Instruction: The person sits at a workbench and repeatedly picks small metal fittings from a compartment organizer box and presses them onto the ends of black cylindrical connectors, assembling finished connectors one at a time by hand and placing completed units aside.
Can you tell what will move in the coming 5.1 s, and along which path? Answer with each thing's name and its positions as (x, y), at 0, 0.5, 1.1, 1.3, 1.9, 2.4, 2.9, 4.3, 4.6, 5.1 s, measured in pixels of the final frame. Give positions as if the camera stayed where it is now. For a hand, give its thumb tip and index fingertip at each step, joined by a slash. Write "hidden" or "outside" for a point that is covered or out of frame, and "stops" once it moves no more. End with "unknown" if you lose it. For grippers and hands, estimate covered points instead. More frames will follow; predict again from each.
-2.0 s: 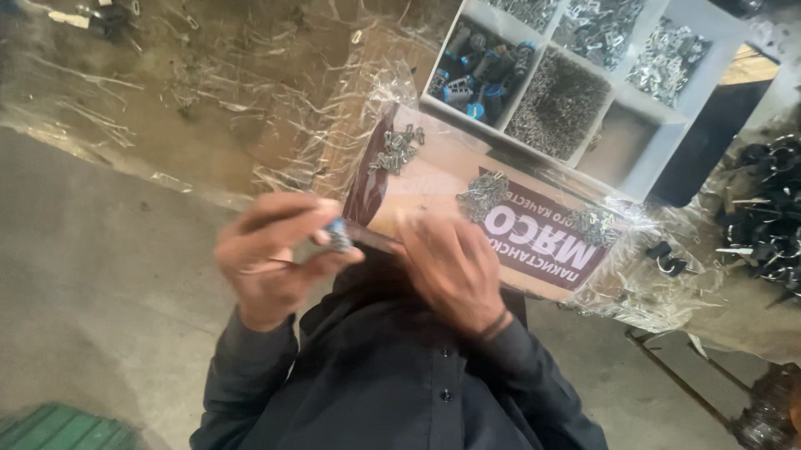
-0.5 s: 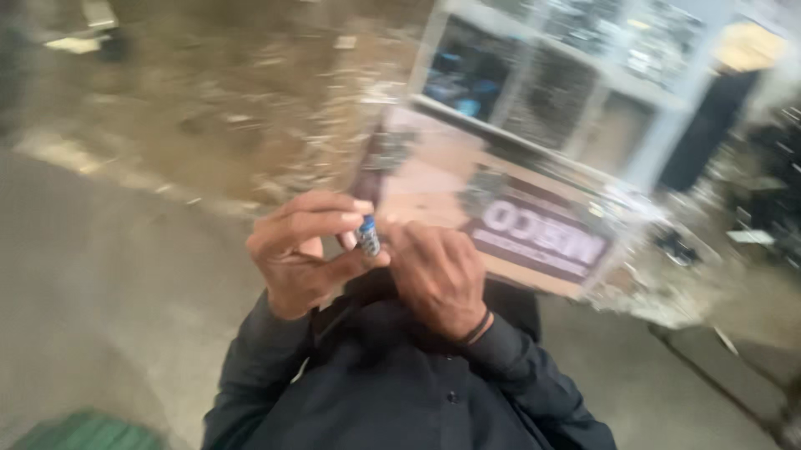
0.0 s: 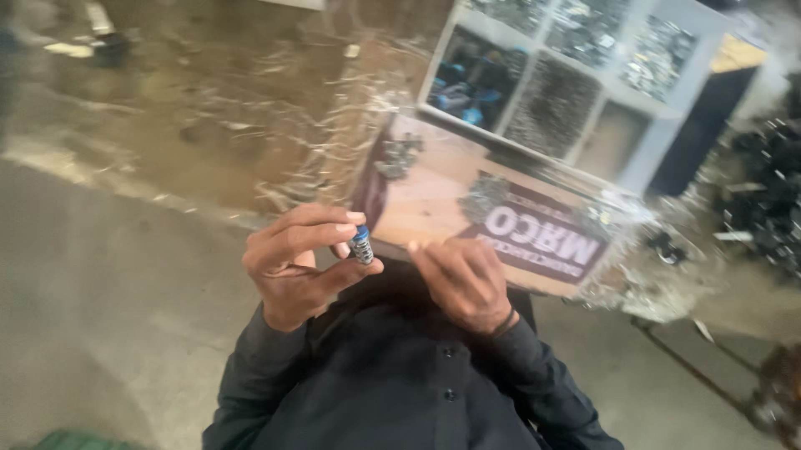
blue-capped lock cylinder: (362, 245) (347, 245) (441, 267) (450, 273) (465, 276) (474, 287) (456, 272) (506, 299) (509, 291) (470, 275)
left hand: (375, 265)/(348, 229) (370, 264)/(330, 225) (442, 283)/(433, 248) (450, 287)/(446, 252) (462, 293)/(463, 260) (471, 303)/(473, 265) (456, 291)/(454, 250) (496, 317)/(510, 280) (501, 308)/(515, 276) (470, 293)/(467, 258)
right hand: (431, 266)/(411, 241) (373, 245)/(370, 213) (464, 284)/(472, 277) (462, 282)/(472, 273) (477, 286)/(481, 283) (510, 268)/(525, 255) (460, 262)/(506, 221) (504, 302)/(521, 298) (501, 303)/(510, 288) (467, 251)/(500, 214)

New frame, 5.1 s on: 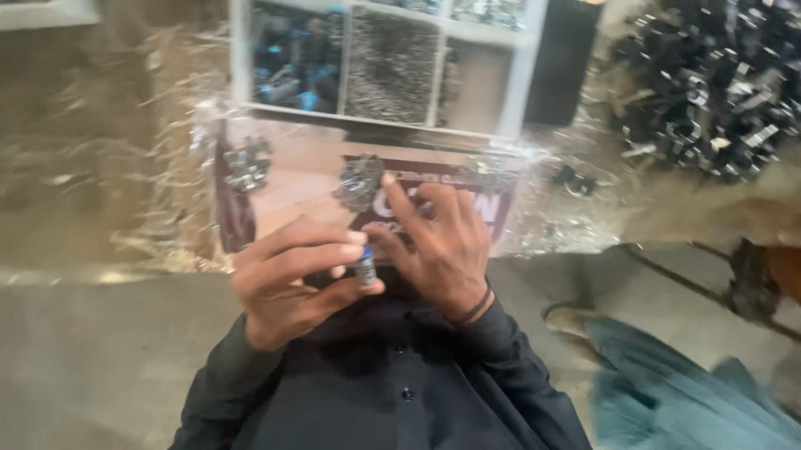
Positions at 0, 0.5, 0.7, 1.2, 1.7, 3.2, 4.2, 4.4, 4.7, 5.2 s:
blue-capped lock cylinder: (365, 265) (404, 273) (406, 273) (408, 263) (409, 262) (432, 269) (433, 238) (444, 248) (437, 249) hidden
black-headed keys on ring: (576, 180) (576, 180) (576, 180) (576, 180) (576, 180) (576, 180) (515, 252) (490, 253) (459, 249) (524, 111)
left hand: (374, 282)/(353, 249) (405, 292)/(395, 254) (406, 288)/(398, 252) (407, 281)/(401, 247) (411, 285)/(403, 244) (429, 290)/(424, 247) (431, 251)/(438, 224) (435, 258)/(444, 235) (426, 263)/(435, 240) (385, 253)/(373, 230)
right hand: (378, 235)/(395, 188) (439, 266)/(456, 262) (419, 284)/(436, 278) (425, 275)/(419, 266) (441, 222)/(466, 187) (445, 286)/(454, 261) (528, 238)/(543, 220) (483, 264)/(493, 243) (454, 256)/(458, 236) (509, 137)/(512, 102)

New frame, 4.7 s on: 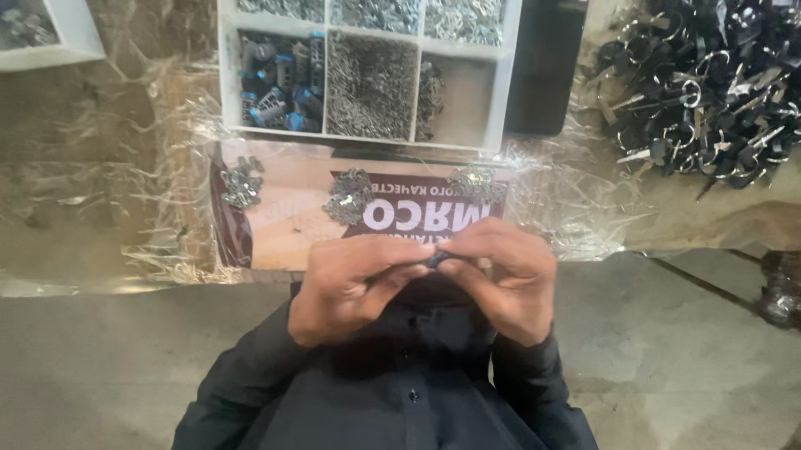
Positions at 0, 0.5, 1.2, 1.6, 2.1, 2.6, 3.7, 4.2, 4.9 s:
black-headed keys on ring: (451, 260) (500, 125) hidden hidden hidden hidden hidden hidden hidden
blue-capped lock cylinder: hidden hidden hidden hidden hidden (398, 198) (362, 86) (366, 100) (374, 115)
left hand: (419, 274)/(425, 251) (375, 265)/(362, 243) (247, 248)/(191, 225) (245, 179)/(198, 154) (251, 32)/(263, 23) (399, 214)/(387, 177) (372, 119)/(347, 59) (380, 127)/(352, 72) (377, 132)/(365, 85)
right hand: (448, 266)/(451, 246) (491, 150)/(493, 115) (445, 224)/(439, 192) (436, 239)/(428, 213) (412, 250)/(406, 222) (399, 206)/(403, 167) (390, 107)/(385, 100) (391, 105)/(390, 96) (392, 116)/(390, 101)

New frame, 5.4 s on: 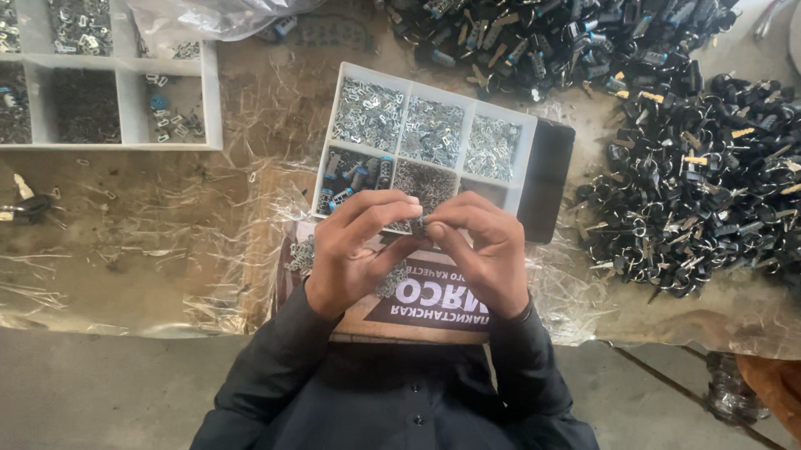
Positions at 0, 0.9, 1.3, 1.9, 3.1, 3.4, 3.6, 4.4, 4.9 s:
left hand: (422, 241)/(411, 207) (416, 236)/(417, 209) (411, 241)/(423, 217) (409, 226)/(408, 199) (414, 223)/(417, 191) (407, 232)/(417, 197) (408, 237)/(418, 200) (423, 235)/(411, 202) (422, 235)/(415, 203)
right hand: (434, 228)/(429, 224) (436, 241)/(435, 228) (439, 246)/(439, 235) (426, 237)/(427, 215) (429, 215)/(430, 203) (429, 221)/(431, 214) (432, 216)/(432, 212) (437, 220)/(445, 207) (436, 224)/(447, 211)

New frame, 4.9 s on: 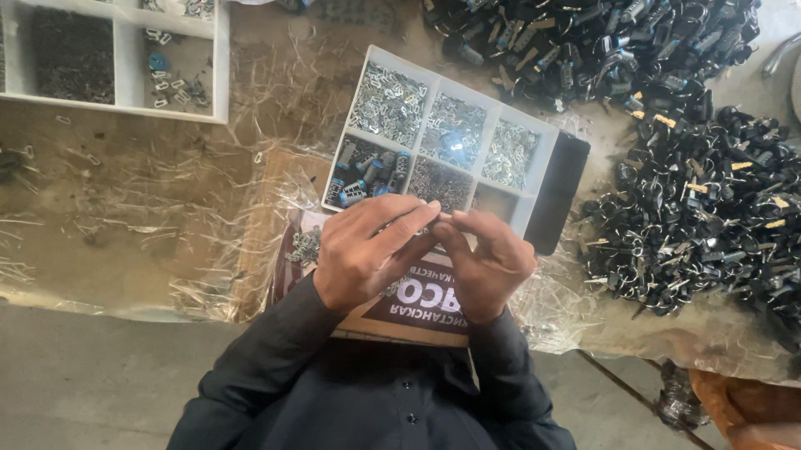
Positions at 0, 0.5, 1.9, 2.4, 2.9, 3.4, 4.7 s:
blue-capped lock cylinder: (432, 225) (432, 222) (428, 219) (430, 221) (427, 232) (429, 209) (422, 227)
left hand: (432, 237)/(432, 204) (425, 232)/(434, 199) (433, 230)/(430, 196) (431, 230)/(429, 198) (429, 239)/(425, 210) (424, 220)/(427, 188) (428, 240)/(422, 205)
right hand: (443, 225)/(457, 213) (439, 218)/(456, 210) (463, 208)/(468, 199) (446, 224)/(458, 211) (485, 233)/(495, 214) (443, 191)/(449, 183) (519, 222)/(526, 206)

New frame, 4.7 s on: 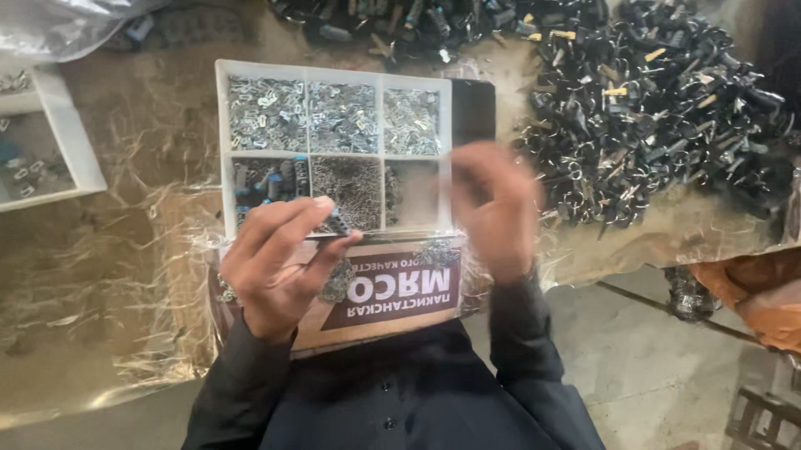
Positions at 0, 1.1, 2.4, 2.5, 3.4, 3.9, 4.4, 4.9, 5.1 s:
blue-capped lock cylinder: (335, 222) (375, 332) (278, 348) (283, 346) (378, 358) (382, 358) (386, 359) (339, 354) (337, 355)
left hand: (350, 232)/(324, 201) (385, 342)/(364, 320) (307, 355)/(266, 336) (306, 355)/(265, 333) (384, 374)/(372, 344) (385, 373)/(379, 343) (388, 375)/(382, 345) (352, 369)/(330, 342) (350, 369)/(328, 343)
right hand: (444, 182)/(444, 164) (505, 242)/(500, 234) (349, 339)/(353, 296) (350, 344)/(358, 297) (391, 341)/(394, 340) (411, 346)/(407, 336) (397, 347)/(395, 350) (356, 332)/(356, 302) (370, 337)/(364, 319)

